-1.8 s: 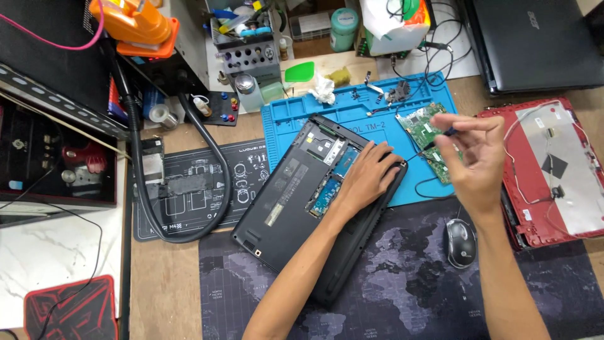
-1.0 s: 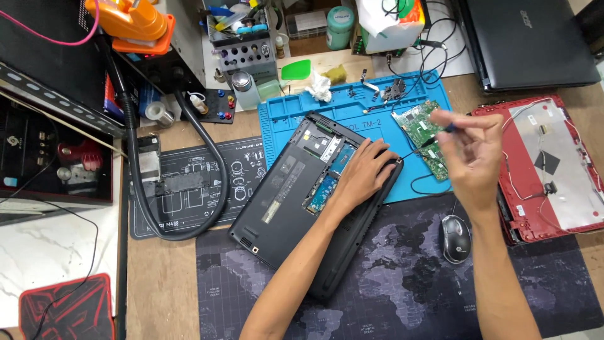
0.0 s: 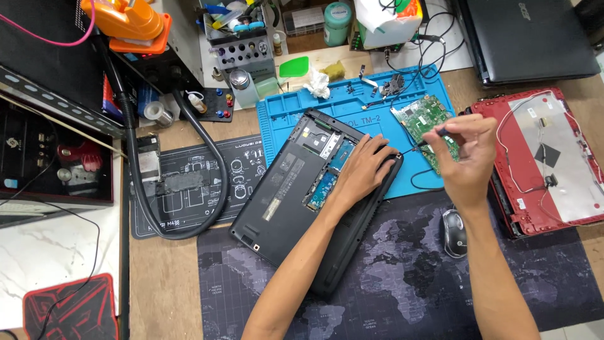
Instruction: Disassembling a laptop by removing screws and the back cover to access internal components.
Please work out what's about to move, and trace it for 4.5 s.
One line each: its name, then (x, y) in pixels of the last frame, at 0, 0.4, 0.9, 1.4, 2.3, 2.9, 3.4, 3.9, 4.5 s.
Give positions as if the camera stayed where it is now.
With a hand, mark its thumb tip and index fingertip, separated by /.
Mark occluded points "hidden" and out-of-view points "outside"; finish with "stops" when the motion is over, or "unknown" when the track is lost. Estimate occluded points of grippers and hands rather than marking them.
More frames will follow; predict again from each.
black screwdriver with blue cap: (426, 142) (429, 138) (428, 140) (427, 138) (438, 137) (430, 145) (381, 167) (376, 165) (377, 164)
left hand: (394, 161)/(397, 153) (394, 161)/(397, 153) (394, 161)/(396, 153) (395, 162)/(397, 154) (395, 159)/(398, 152) (371, 176)/(374, 178) (325, 196)/(320, 204) (281, 132)/(277, 136) (282, 125)/(271, 131)
right hand: (430, 134)/(453, 128) (445, 132)/(460, 126) (438, 132)/(460, 125) (428, 135)/(458, 123) (454, 132)/(481, 123) (454, 134)/(484, 123) (384, 136)/(388, 119) (379, 135)/(384, 118) (378, 136)/(383, 119)

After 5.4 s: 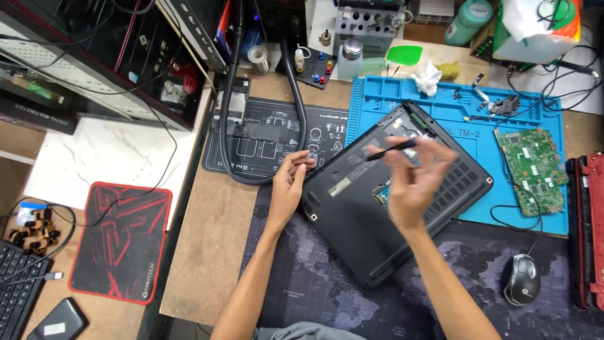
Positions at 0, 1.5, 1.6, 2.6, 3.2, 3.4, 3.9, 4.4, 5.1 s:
black screwdriver with blue cap: (376, 156) (321, 153) (319, 152) (321, 152) (321, 151) (320, 154) (327, 154) (329, 152) (336, 150)
left hand: (302, 165)/(308, 151) (305, 167)/(318, 159) (305, 166)/(318, 160) (307, 167)/(320, 159) (306, 167)/(319, 160) (306, 167)/(319, 160) (306, 166)/(319, 161) (310, 169)/(320, 160) (317, 172)/(320, 171)
right hand: (390, 150)/(417, 142) (321, 154)/(331, 147) (320, 154)/(324, 146) (318, 157)/(320, 147) (318, 156)/(322, 145) (321, 158)/(327, 150) (318, 161)/(329, 151) (321, 158)/(328, 144) (346, 147)/(358, 131)

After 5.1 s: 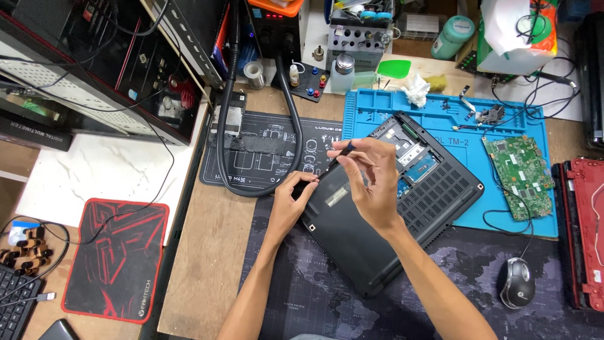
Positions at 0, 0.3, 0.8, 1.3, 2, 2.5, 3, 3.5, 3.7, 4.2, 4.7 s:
black screwdriver with blue cap: (334, 161) (391, 150) (431, 186) (431, 187) (430, 186) (430, 187) (431, 188) (442, 198) (470, 194) (475, 215) (455, 280)
left hand: (315, 182)/(318, 181) (318, 184)/(315, 187) (317, 180)/(318, 184) (331, 165)/(332, 167) (360, 117)/(356, 114) (356, 127)/(362, 119) (330, 190)/(336, 177) (326, 252)/(309, 228) (319, 249)/(306, 229) (348, 216)/(341, 194) (354, 168)/(340, 155)
right hand: (344, 157)/(355, 142) (390, 144)/(404, 120) (426, 157)/(430, 139) (427, 156)/(431, 139) (427, 156)/(430, 139) (426, 157)/(429, 139) (426, 158)/(424, 147) (446, 160)/(432, 177) (481, 162)/(463, 179) (484, 182)/(465, 197) (473, 244)/(455, 260)

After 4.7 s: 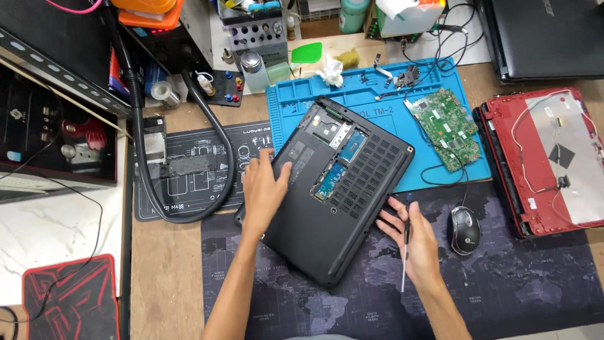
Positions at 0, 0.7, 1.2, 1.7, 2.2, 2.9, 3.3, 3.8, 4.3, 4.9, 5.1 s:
black laptop with exposed blue circuit board: (327, 190) (334, 179) (344, 176) (331, 180) (287, 184) (294, 184) (308, 176) (320, 177) (313, 180) stops
black screwdriver with blue cap: (406, 244) (426, 238) (441, 234) (409, 230) (410, 201) (408, 177) (370, 121) (347, 112) (298, 121) (233, 174) (231, 176)
left hand: (287, 163)/(273, 153) (261, 186)/(257, 188) (257, 201)/(250, 198) (248, 204)/(244, 200) (230, 224)/(231, 218) (239, 228)/(241, 224) (292, 234)/(287, 234) (324, 237)/(325, 238) (331, 250)/(334, 257) (249, 193)/(237, 180) (246, 192)/(237, 184)
right hand: (414, 205)/(403, 225) (452, 204)/(430, 223) (478, 218)/(442, 228) (382, 221)/(410, 230) (392, 186)/(407, 200) (382, 167)/(404, 176) (335, 136)/(359, 122) (323, 129)/(340, 116) (279, 128)/(300, 130) (238, 171)/(241, 152) (232, 174)/(234, 156)

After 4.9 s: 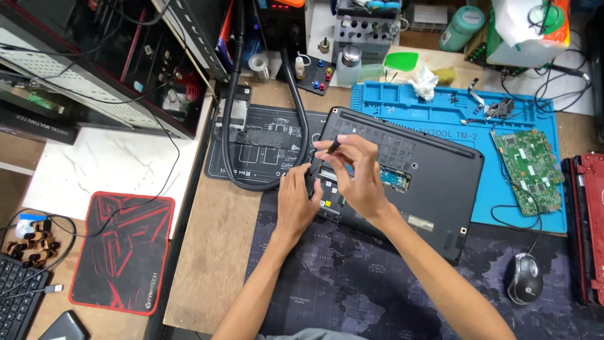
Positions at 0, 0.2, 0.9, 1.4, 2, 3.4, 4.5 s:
black screwdriver with blue cap: (326, 157) (320, 158) (313, 158) (313, 159) (311, 159) (312, 165) (367, 150)
left hand: (316, 180)/(310, 165) (313, 179)/(308, 168) (313, 178)/(310, 177) (313, 177)/(309, 177) (314, 178)/(309, 177) (312, 181)/(308, 182) (301, 175)/(306, 171)
right hand: (328, 156)/(342, 139) (320, 157)/(331, 140) (306, 167)/(318, 155) (313, 163)/(318, 153) (305, 164)/(314, 150) (307, 168)/(311, 155) (378, 148)/(406, 130)

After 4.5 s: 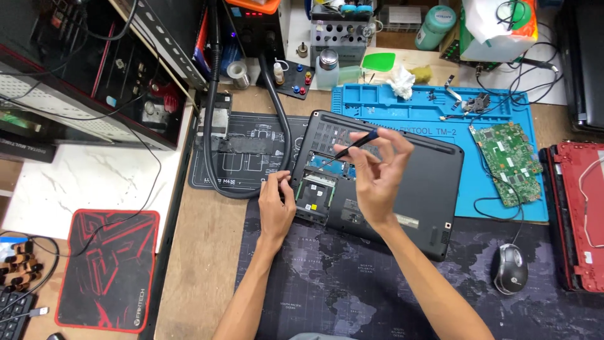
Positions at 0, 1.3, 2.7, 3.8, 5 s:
black screwdriver with blue cap: (343, 152) (287, 171) (298, 163) (423, 187) (427, 183)
left hand: (284, 180)/(289, 175) (286, 181)/(291, 177) (289, 184)/(291, 174) (326, 144)/(332, 142) (325, 152)/(306, 136)
right hand: (354, 150)/(380, 130) (290, 174)/(287, 165) (304, 163)/(310, 150) (422, 154)/(428, 141) (436, 151)/(444, 140)

